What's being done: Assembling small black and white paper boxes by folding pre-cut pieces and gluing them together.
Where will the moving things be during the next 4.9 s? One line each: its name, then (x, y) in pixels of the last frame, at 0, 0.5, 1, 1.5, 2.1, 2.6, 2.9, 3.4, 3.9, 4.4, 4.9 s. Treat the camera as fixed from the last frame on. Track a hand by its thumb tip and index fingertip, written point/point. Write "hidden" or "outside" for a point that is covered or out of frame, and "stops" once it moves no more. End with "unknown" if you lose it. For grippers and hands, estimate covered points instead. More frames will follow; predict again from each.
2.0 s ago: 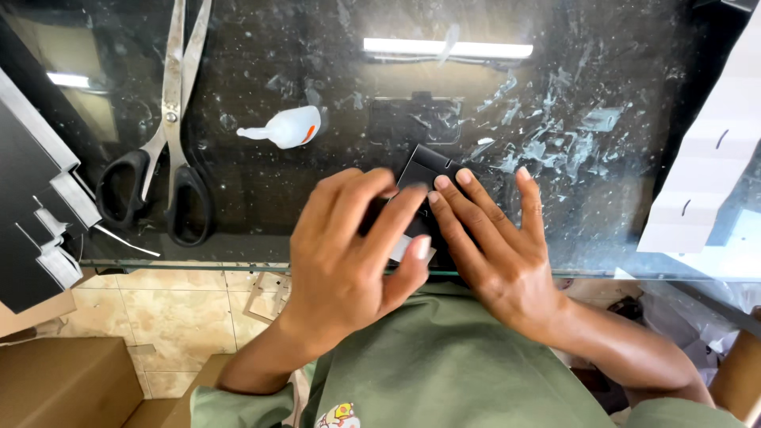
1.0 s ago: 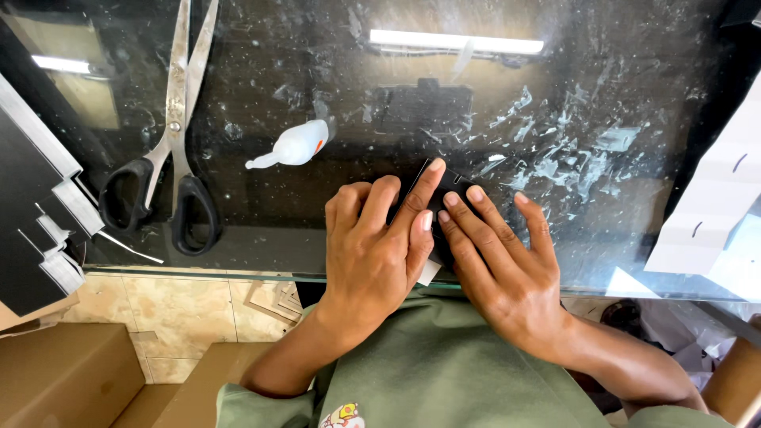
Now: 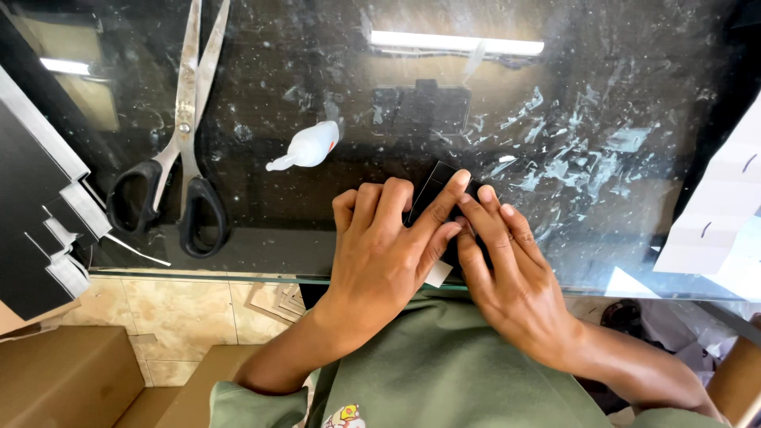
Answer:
black and white accordion-folded paper strip: (447, 216) (454, 219) (450, 221) (451, 227) (494, 216) (513, 209) (533, 178) (512, 189) (507, 172) (532, 112) (531, 116)
small white glue bottle: (310, 145) (310, 145) (310, 145) (310, 145) (310, 145) (310, 145) (310, 145) (310, 145) (310, 145) (351, 181) (370, 145)
left hand: (456, 224)/(462, 173) (446, 213)/(451, 163) (452, 228)/(463, 180) (426, 257)/(428, 209) (437, 262)/(444, 240) (459, 248)/(476, 233) (479, 198)/(485, 193) (482, 218)/(464, 210) (333, 175)/(273, 124) (372, 198)/(355, 149) (394, 160)/(369, 135)
right hand: (469, 242)/(461, 222) (491, 241)/(476, 228) (473, 249)/(475, 235) (487, 241)/(490, 236) (555, 204)/(541, 203) (560, 199)/(543, 147) (545, 177)/(532, 141) (517, 199)/(506, 143) (551, 188)/(532, 117) (540, 116)/(551, 48) (534, 119)/(548, 61)

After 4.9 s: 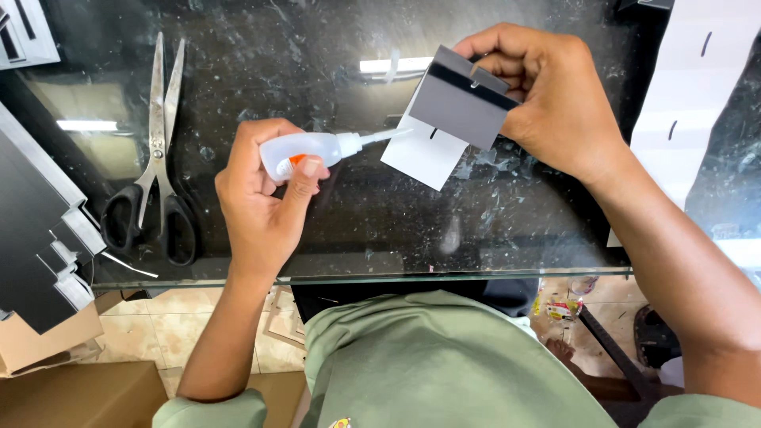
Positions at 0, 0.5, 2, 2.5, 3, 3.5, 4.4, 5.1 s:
black and white accordion-folded paper strip: (449, 114) (444, 119) (446, 119) (447, 117) (445, 117) (445, 116) (408, 167) (423, 155)
small white glue bottle: (304, 153) (317, 174) (362, 190) (281, 197) (229, 143) stops
left hand: (316, 161)/(301, 144) (329, 175)/(308, 162) (380, 198)/(356, 177) (288, 203)/(271, 185) (250, 146)/(214, 141) (398, 227)/(398, 190) (369, 195)/(383, 154) (416, 162)/(408, 114)
right hand: (453, 116)/(452, 65) (447, 116)/(450, 66) (447, 114)/(450, 68) (447, 112)/(450, 67) (444, 111)/(450, 63) (446, 112)/(453, 58) (442, 190)/(427, 154) (448, 203)/(429, 169)

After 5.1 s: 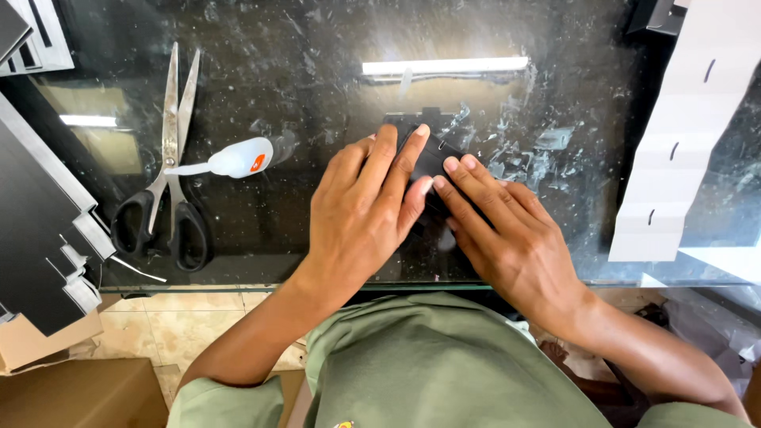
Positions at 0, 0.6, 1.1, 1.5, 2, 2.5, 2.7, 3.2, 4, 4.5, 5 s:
black and white accordion-folded paper strip: (433, 169) (423, 179) (421, 167) (424, 178) (443, 257) (445, 312) (440, 320) (492, 234) (483, 196) (489, 192) (490, 201)
left hand: (427, 175)/(420, 128) (433, 186)/(424, 135) (438, 187)/(400, 117) (435, 209)/(412, 147) (383, 241)/(404, 234) (398, 286)/(416, 277) (404, 297)/(426, 264) (445, 243)/(458, 212) (458, 200)/(475, 187) (465, 189)/(452, 185) outside/(466, 12)
right hand: (455, 215)/(438, 182) (450, 219)/(436, 182) (459, 226)/(465, 190) (456, 199)/(453, 179) (508, 288)/(463, 190) (456, 361)/(451, 246) (474, 340)/(458, 255) (524, 232)/(528, 147) (497, 180)/(480, 173) (487, 183)/(479, 167) (483, 176)/(479, 167)

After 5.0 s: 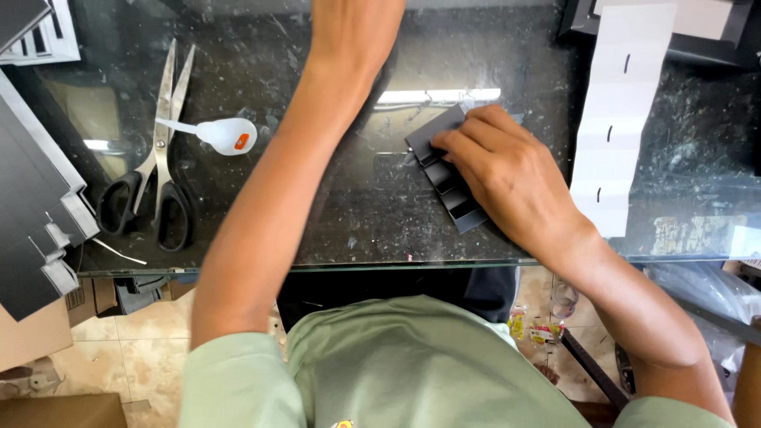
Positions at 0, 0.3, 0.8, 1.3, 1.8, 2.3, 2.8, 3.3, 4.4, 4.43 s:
black and white accordion-folded paper strip: (452, 170) (451, 170) (451, 167) (449, 159) stops
small white glue bottle: (226, 136) (226, 136) (226, 136) (226, 136) (272, 129) (339, 103) (356, 88) (363, 95) (339, 115) (341, 114)
left hand: outside/(421, 3) (403, 74)/(402, 84) (384, 96)/(400, 76) (187, 159)/(139, 143) (273, 138)/(272, 98) (346, 109)/(337, 92) (361, 88)/(347, 71) (368, 93)/(354, 75) (343, 115)/(329, 96) (345, 115)/(332, 96)
right hand: (445, 147)/(441, 139) (451, 147)/(440, 132) (455, 153)/(422, 66) (453, 154)/(438, 44) (447, 157)/(439, 39) (443, 156)/(442, 34) (446, 157)/(445, 36) stops

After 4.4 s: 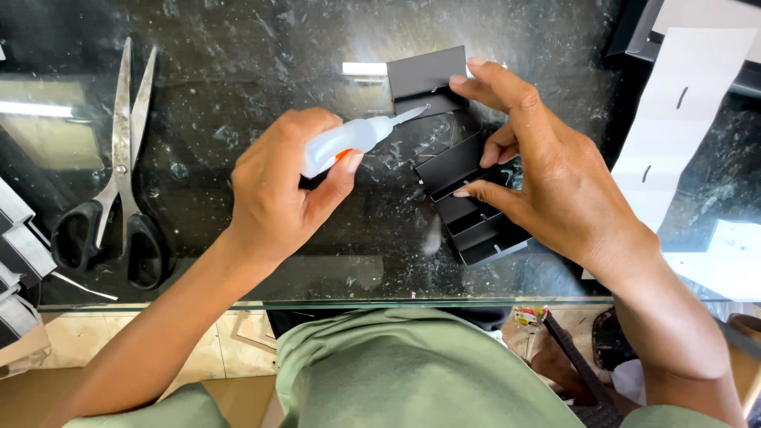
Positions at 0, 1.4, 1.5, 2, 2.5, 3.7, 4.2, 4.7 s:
black and white accordion-folded paper strip: (472, 200) (472, 200) (471, 200) (475, 207) (467, 205) (440, 190) (436, 189) (434, 189)
small white glue bottle: (345, 144) (228, 87) (225, 95) stops
small black folded card flap: (428, 81) (427, 83) (425, 84) (446, 79) (439, 111) stops
left hand: (351, 156)/(335, 128) (251, 97)/(207, 83) (245, 109)/(187, 78) (429, 103)/(427, 90) (431, 136)/(430, 135) (425, 130)/(400, 154) stops
right hand: (465, 195)/(479, 71) (464, 197)/(474, 71) (463, 197)/(472, 71) (470, 193)/(477, 88) (483, 211)/(463, 194) (453, 191)/(440, 179) (454, 187)/(441, 176) (453, 182)/(439, 175)

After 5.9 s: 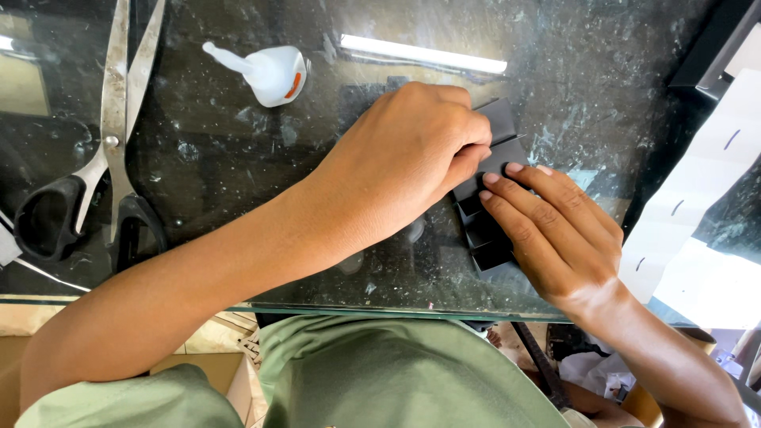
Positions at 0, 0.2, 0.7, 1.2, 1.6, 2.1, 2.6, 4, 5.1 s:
black and white accordion-folded paper strip: (483, 208) (483, 209) (483, 210) (487, 221) (486, 234) (489, 222) (491, 229) (492, 222) (501, 241)
small black folded card flap: (497, 126) (497, 127) (500, 126) (503, 126) (508, 134) (480, 148) (498, 141) (486, 143) (489, 170)
left hand: (472, 140)/(442, 168) (471, 139)/(441, 167) (476, 141)/(447, 161) (476, 164)/(471, 176) (514, 160)/(481, 169) (420, 191)/(477, 171) (478, 156)/(534, 140) (425, 189)/(484, 170) (466, 200)/(507, 184)
right hand: (508, 208)/(488, 196) (503, 205)/(489, 195) (500, 205)/(486, 194) (498, 211)/(482, 190) (495, 229)/(489, 211) (506, 230)/(480, 199) (511, 236)/(488, 195) (505, 227)/(488, 202) (518, 238)/(519, 207)

